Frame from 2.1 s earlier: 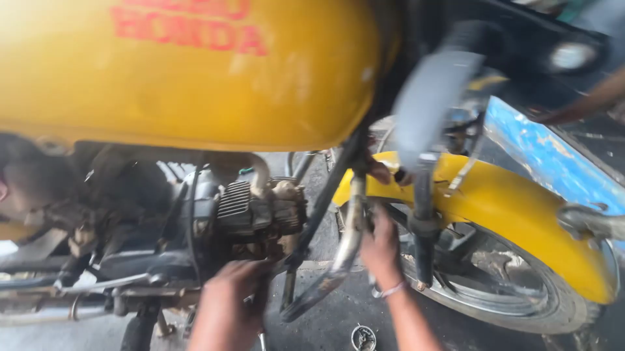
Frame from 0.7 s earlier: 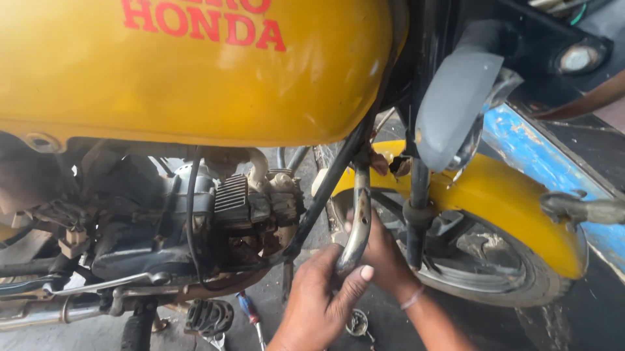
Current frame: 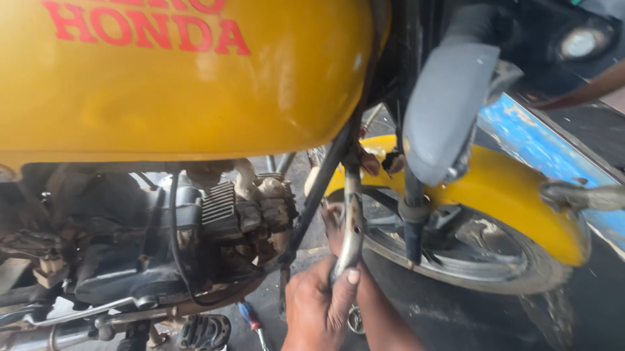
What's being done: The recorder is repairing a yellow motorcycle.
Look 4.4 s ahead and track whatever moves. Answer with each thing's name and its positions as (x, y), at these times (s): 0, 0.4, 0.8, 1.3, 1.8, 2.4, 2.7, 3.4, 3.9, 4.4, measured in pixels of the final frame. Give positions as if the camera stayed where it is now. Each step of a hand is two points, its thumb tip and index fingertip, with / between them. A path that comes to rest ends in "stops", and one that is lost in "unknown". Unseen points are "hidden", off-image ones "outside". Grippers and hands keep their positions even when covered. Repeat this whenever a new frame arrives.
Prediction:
long silver ring spanner: hidden (370, 223) (379, 207) (364, 202) (352, 199) (384, 195) (394, 203) hidden hidden (395, 223)
left hand: (356, 271)/(348, 283) (357, 263)/(339, 279) (356, 262)/(339, 276) (360, 259)/(342, 272) (358, 260)/(347, 261) (357, 256)/(339, 272) (358, 258)/(341, 271) (365, 258)/(347, 271) (363, 257)/(347, 267) (361, 259)/(347, 251)
right hand: (325, 212)/(331, 211) (362, 231)/(360, 205) (374, 228)/(371, 215) (302, 199)/(310, 187) (352, 236)/(354, 218) (387, 206)/(394, 202) (392, 209)/(401, 199) (327, 140)/(333, 136) (357, 207)/(357, 187) (362, 197)/(361, 206)

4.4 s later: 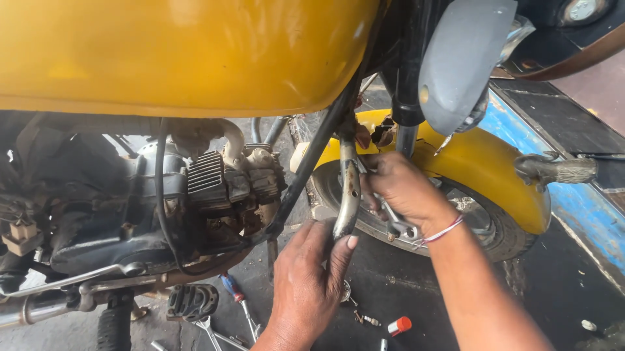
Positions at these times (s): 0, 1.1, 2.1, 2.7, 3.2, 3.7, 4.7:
long silver ring spanner: (383, 203) (347, 199) hidden (342, 182) hidden hidden hidden
left hand: (353, 238)/(337, 230) (361, 252)/(340, 235) (348, 257)/(338, 232) (347, 253)/(334, 229) (201, 216)/(190, 205) (194, 221)/(190, 209) (203, 225)/(200, 215)
right hand: (351, 176)/(349, 184) (350, 122)/(346, 128) (346, 130)/(344, 116) (340, 133)/(336, 127) (337, 122)/(341, 114) (345, 124)/(351, 118) (339, 121)/(341, 118)

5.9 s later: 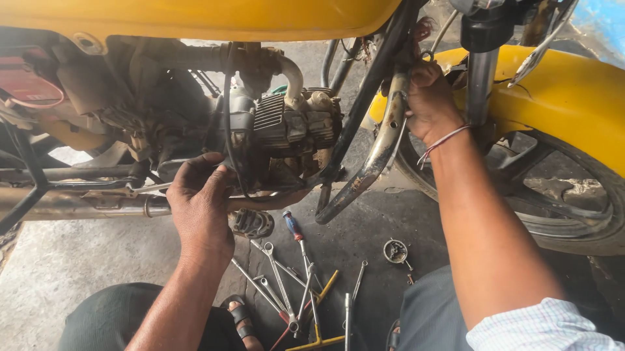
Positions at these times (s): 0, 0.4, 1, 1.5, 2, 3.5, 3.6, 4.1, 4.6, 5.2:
long silver ring spanner: (399, 137) (395, 160) (405, 280) (390, 187) (379, 184) (386, 136) (390, 177) (364, 237) (355, 217) (352, 196)
left hand: (224, 167)/(223, 158) (224, 168)/(220, 156) (298, 183)/(300, 176) (295, 198)/(293, 194) (340, 184)/(325, 152) (324, 186)/(319, 161) (320, 188)/(316, 159) (307, 203)/(310, 201) (319, 211)/(323, 200) (328, 200)/(327, 194)
right hand: (405, 57)/(398, 63) (412, 80)/(404, 82) (395, 280)/(399, 288) (436, 179)/(421, 182) (445, 180)/(420, 191) (360, 140)/(363, 155) (364, 162)/(363, 168) (350, 208)/(348, 204) (341, 176)/(334, 178) (341, 165)/(342, 175)

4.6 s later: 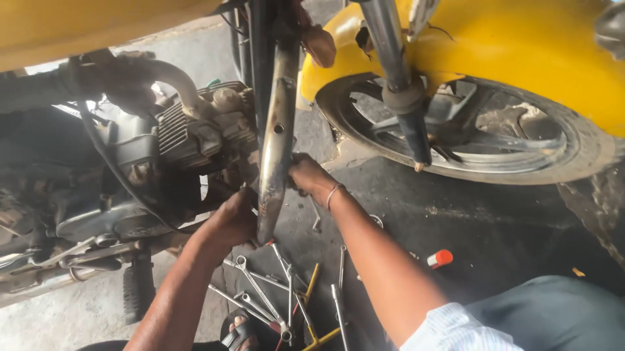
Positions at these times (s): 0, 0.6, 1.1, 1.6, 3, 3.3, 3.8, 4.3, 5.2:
long silver ring spanner: (313, 207) (301, 187) (298, 189) (300, 161) (298, 205) (305, 210) (319, 184) (339, 148) (307, 207)
left hand: (266, 220)/(268, 205) (269, 206)/(269, 198) (271, 205)/(268, 202) (274, 205)/(267, 197) (267, 193)/(269, 196) (258, 192)/(261, 192) (270, 187)/(273, 193) (268, 188)/(271, 191) (265, 192)/(265, 193)
right hand: (284, 169)/(278, 172) (277, 157)/(282, 168) (278, 156)/(280, 165) (281, 152)/(282, 164) (294, 232)/(289, 220) (313, 235)/(302, 227) (284, 116)/(284, 126) (311, 156)/(315, 147) (301, 210)/(297, 197)

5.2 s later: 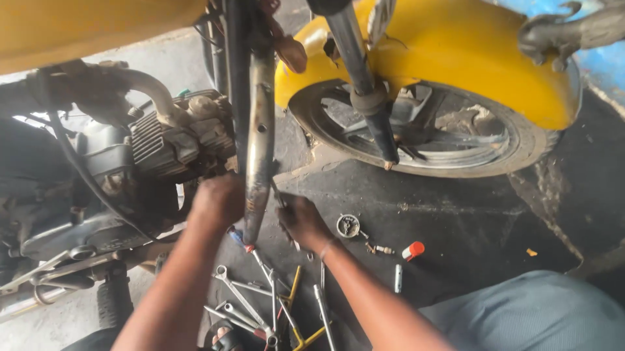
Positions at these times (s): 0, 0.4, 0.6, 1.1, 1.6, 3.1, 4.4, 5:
long silver ring spanner: (284, 208) (292, 203) (293, 207) (271, 202) hidden (271, 141) (258, 89) (295, 192)
left hand: (241, 195)/(241, 196) (245, 199)/(245, 190) (253, 188)/(255, 173) (236, 189)/(240, 184) (250, 190)/(253, 197) (247, 204)/(262, 191) (246, 240)/(271, 218) (257, 230)/(267, 224)
right hand: (278, 211)/(274, 199) (283, 200)/(283, 201) (283, 201)/(284, 200) (264, 208)/(267, 197) (264, 123)/(267, 119) (284, 90)/(277, 96) (259, 66)/(259, 70) (316, 242)/(324, 241)

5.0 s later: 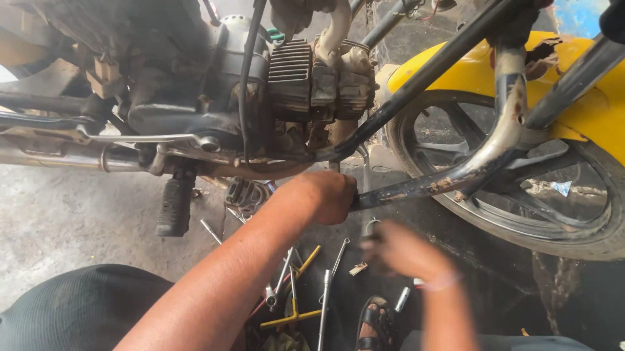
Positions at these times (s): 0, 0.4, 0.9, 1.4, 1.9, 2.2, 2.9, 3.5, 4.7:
long silver ring spanner: (367, 185) (384, 147) (408, 91) (366, 188) (386, 154) (399, 133) (384, 165) (375, 185) (382, 191)
left hand: (337, 206)/(342, 204) (331, 209)/(340, 202) (346, 215)/(353, 210) (351, 228)/(353, 223) (342, 216)/(349, 209) (342, 217)/(350, 212) (349, 223)/(360, 216) (353, 219)/(359, 216) (349, 211)/(367, 199)
right hand: (367, 241)/(371, 244) (337, 162)/(337, 157) (418, 75)/(426, 71) (353, 228)/(354, 225) (383, 87)/(386, 90) (433, 109)/(432, 100) (382, 78)/(374, 62) (368, 236)/(375, 228) (376, 149)/(372, 154)

